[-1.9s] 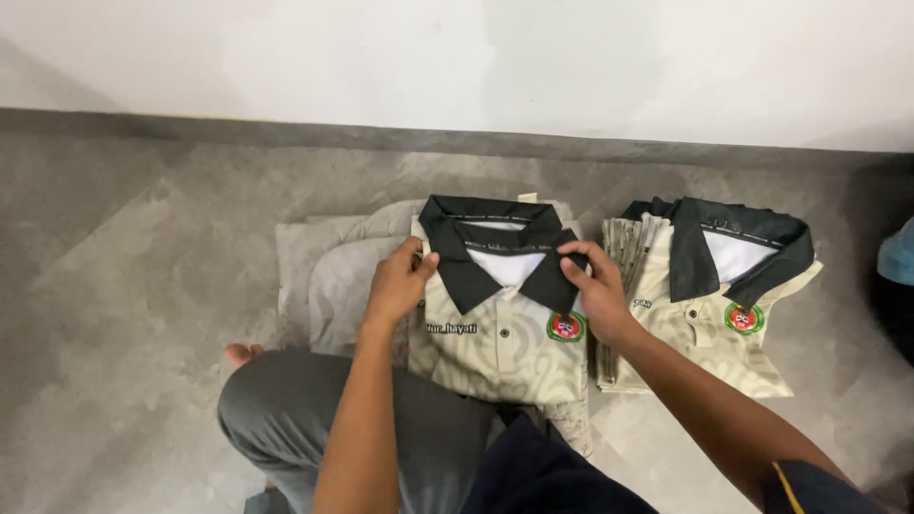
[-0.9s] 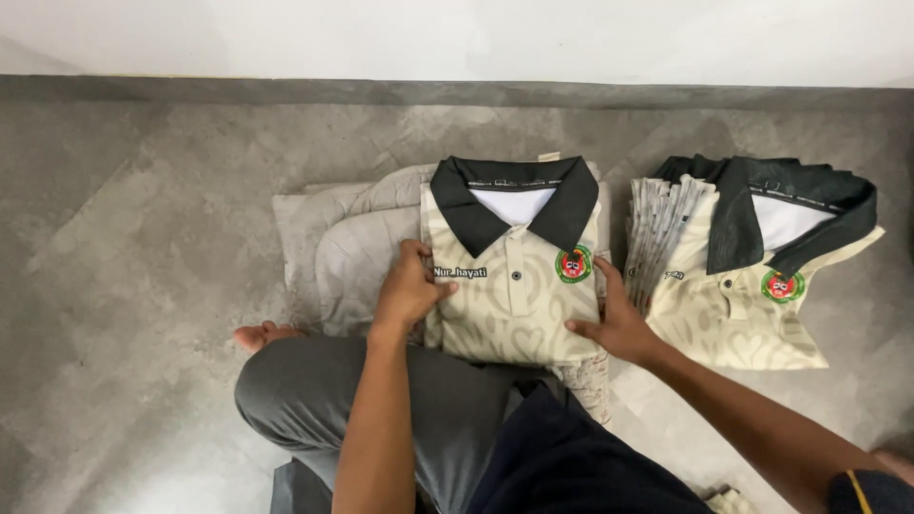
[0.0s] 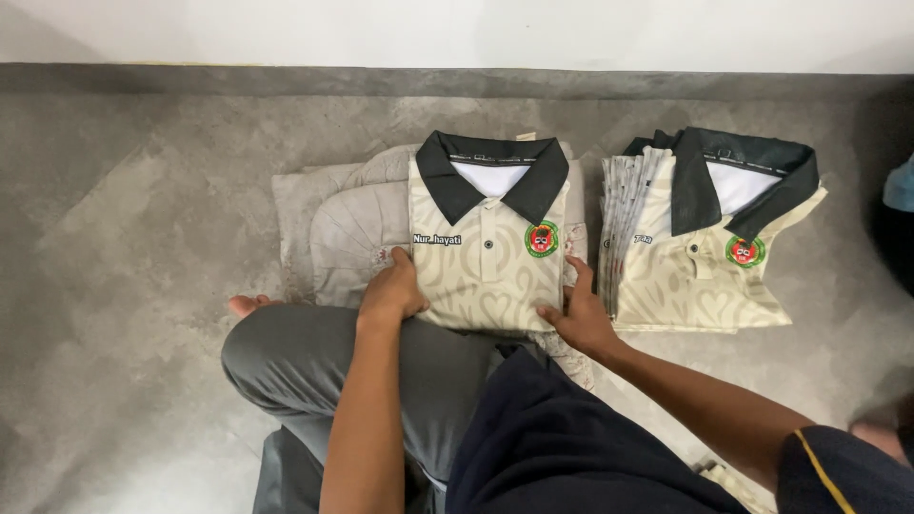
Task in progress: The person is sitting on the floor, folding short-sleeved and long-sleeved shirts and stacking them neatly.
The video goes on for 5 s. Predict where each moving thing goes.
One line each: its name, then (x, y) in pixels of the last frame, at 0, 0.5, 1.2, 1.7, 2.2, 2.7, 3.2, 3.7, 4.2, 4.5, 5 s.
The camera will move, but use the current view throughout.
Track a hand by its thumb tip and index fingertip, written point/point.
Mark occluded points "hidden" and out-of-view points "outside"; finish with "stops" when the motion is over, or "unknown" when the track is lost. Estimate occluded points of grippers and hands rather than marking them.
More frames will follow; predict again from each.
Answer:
folded cream polo shirt with 'Nur_hayati' print: (487, 237) (488, 244) (486, 257) (486, 257) (486, 257) hidden hidden hidden hidden hidden hidden
left hand: (423, 307)/(400, 266) (437, 274)/(411, 236) (546, 333)/(514, 277) (495, 313)/(468, 272) outside outside outside outside outside outside outside
right hand: (542, 310)/(568, 259) (538, 291)/(564, 251) (471, 235)/(455, 195) (475, 186)/(461, 165) outside outside outside outside outside outside outside

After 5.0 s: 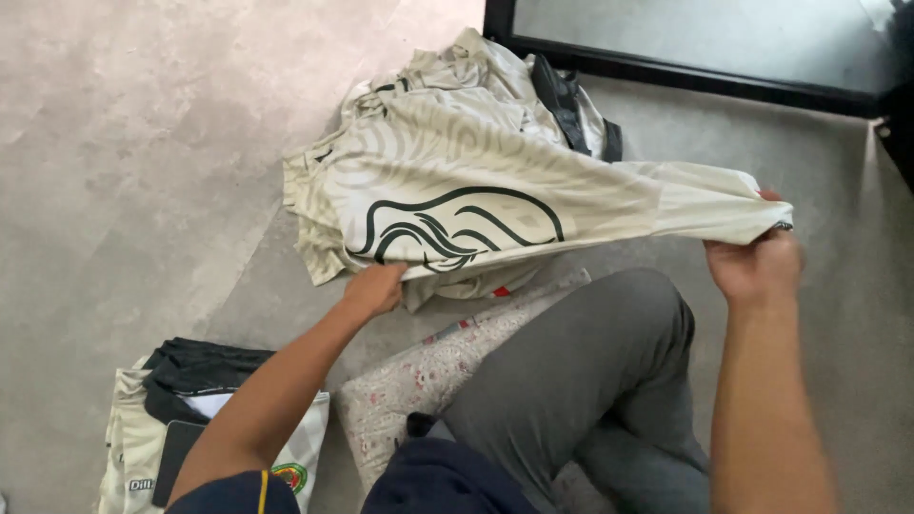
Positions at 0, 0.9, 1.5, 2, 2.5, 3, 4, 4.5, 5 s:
cream polo shirt with 'KARTIKA 05' print: (507, 193) (777, 372) (787, 391) (793, 401) (794, 413) (812, 415) (815, 442) (856, 443) (874, 452)
left hand: (394, 286)/(398, 279) (702, 311)/(693, 307) (706, 353)/(739, 326) (704, 352)/(759, 333) (674, 329)/(743, 305) (699, 338)/(769, 315) (682, 392)/(695, 388) (737, 368)/(739, 364) (748, 340)/(751, 334)
right hand: (768, 207)/(767, 192) outside (853, 466)/(869, 445) (855, 458)/(911, 477) (827, 464)/(892, 487) (863, 503)/outside outside outside outside

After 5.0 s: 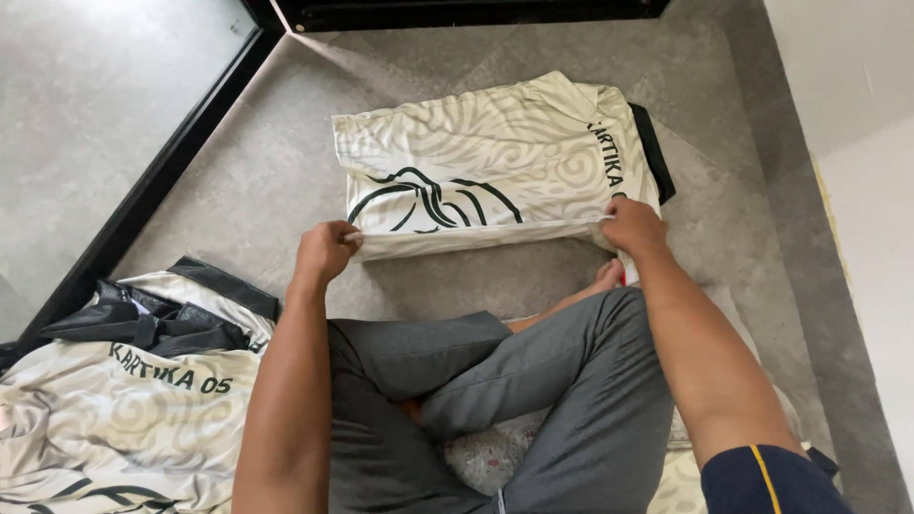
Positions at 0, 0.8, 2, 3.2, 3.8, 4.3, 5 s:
cream polo shirt with 'KARTIKA 05' print: (500, 168) (490, 165) (478, 182) (471, 189) stops
left hand: (356, 245)/(357, 236) (341, 211)/(341, 212) (329, 237)/(321, 238) (328, 276)/(305, 251) (310, 273)/(303, 260) (308, 269)/(301, 257) (311, 263)/(297, 253)
right hand: (608, 224)/(607, 216) (653, 191)/(645, 197) (610, 222)/(613, 225) (634, 245)/(643, 231) (649, 247)/(650, 242) (649, 256)/(650, 243) (645, 246)/(648, 242)

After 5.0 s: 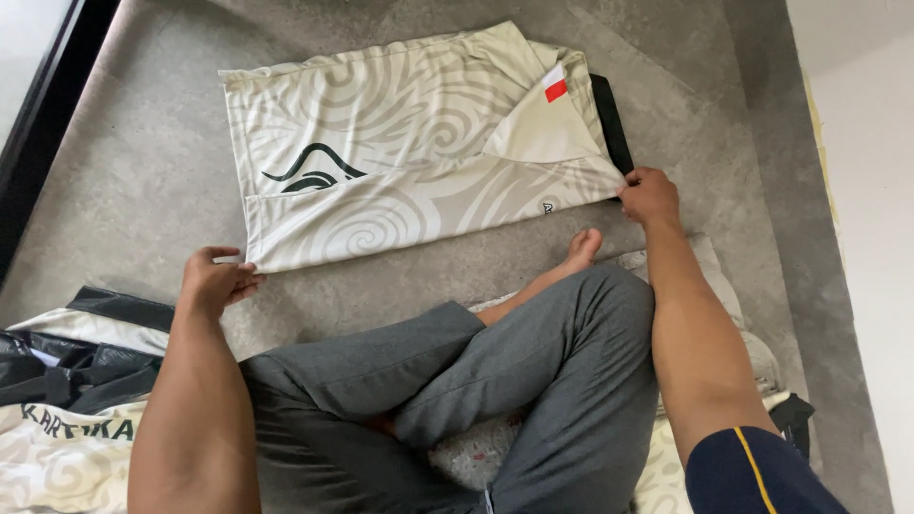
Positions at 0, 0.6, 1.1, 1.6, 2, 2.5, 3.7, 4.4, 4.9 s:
left hand: (251, 265)/(232, 254) (251, 272)/(237, 257) (260, 279)/(245, 265) (258, 280)/(245, 266) (260, 286)/(249, 272) (261, 288)/(254, 278) stops
right hand: (624, 190)/(627, 184) (619, 189)/(627, 190) (621, 194)/(624, 183) (616, 200)/(619, 188) (622, 198)/(627, 188) (627, 194)/(634, 188) (641, 198)/(637, 193) (632, 198)/(631, 193) (631, 196)/(632, 193)

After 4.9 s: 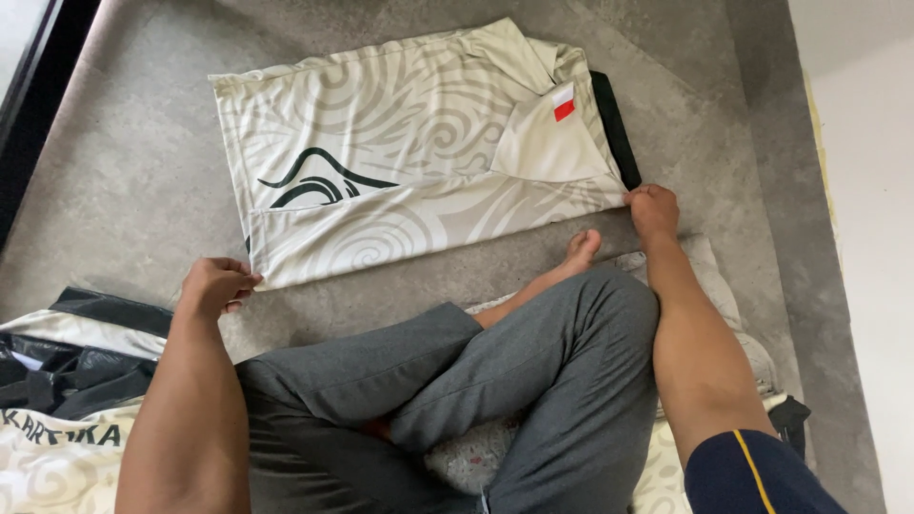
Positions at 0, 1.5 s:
cream polo shirt with 'KARTIKA 05' print: (424, 154) (447, 150)
left hand: (256, 282)/(248, 278) (359, 262)/(352, 243)
right hand: (630, 200)/(631, 197) (587, 233)/(581, 203)

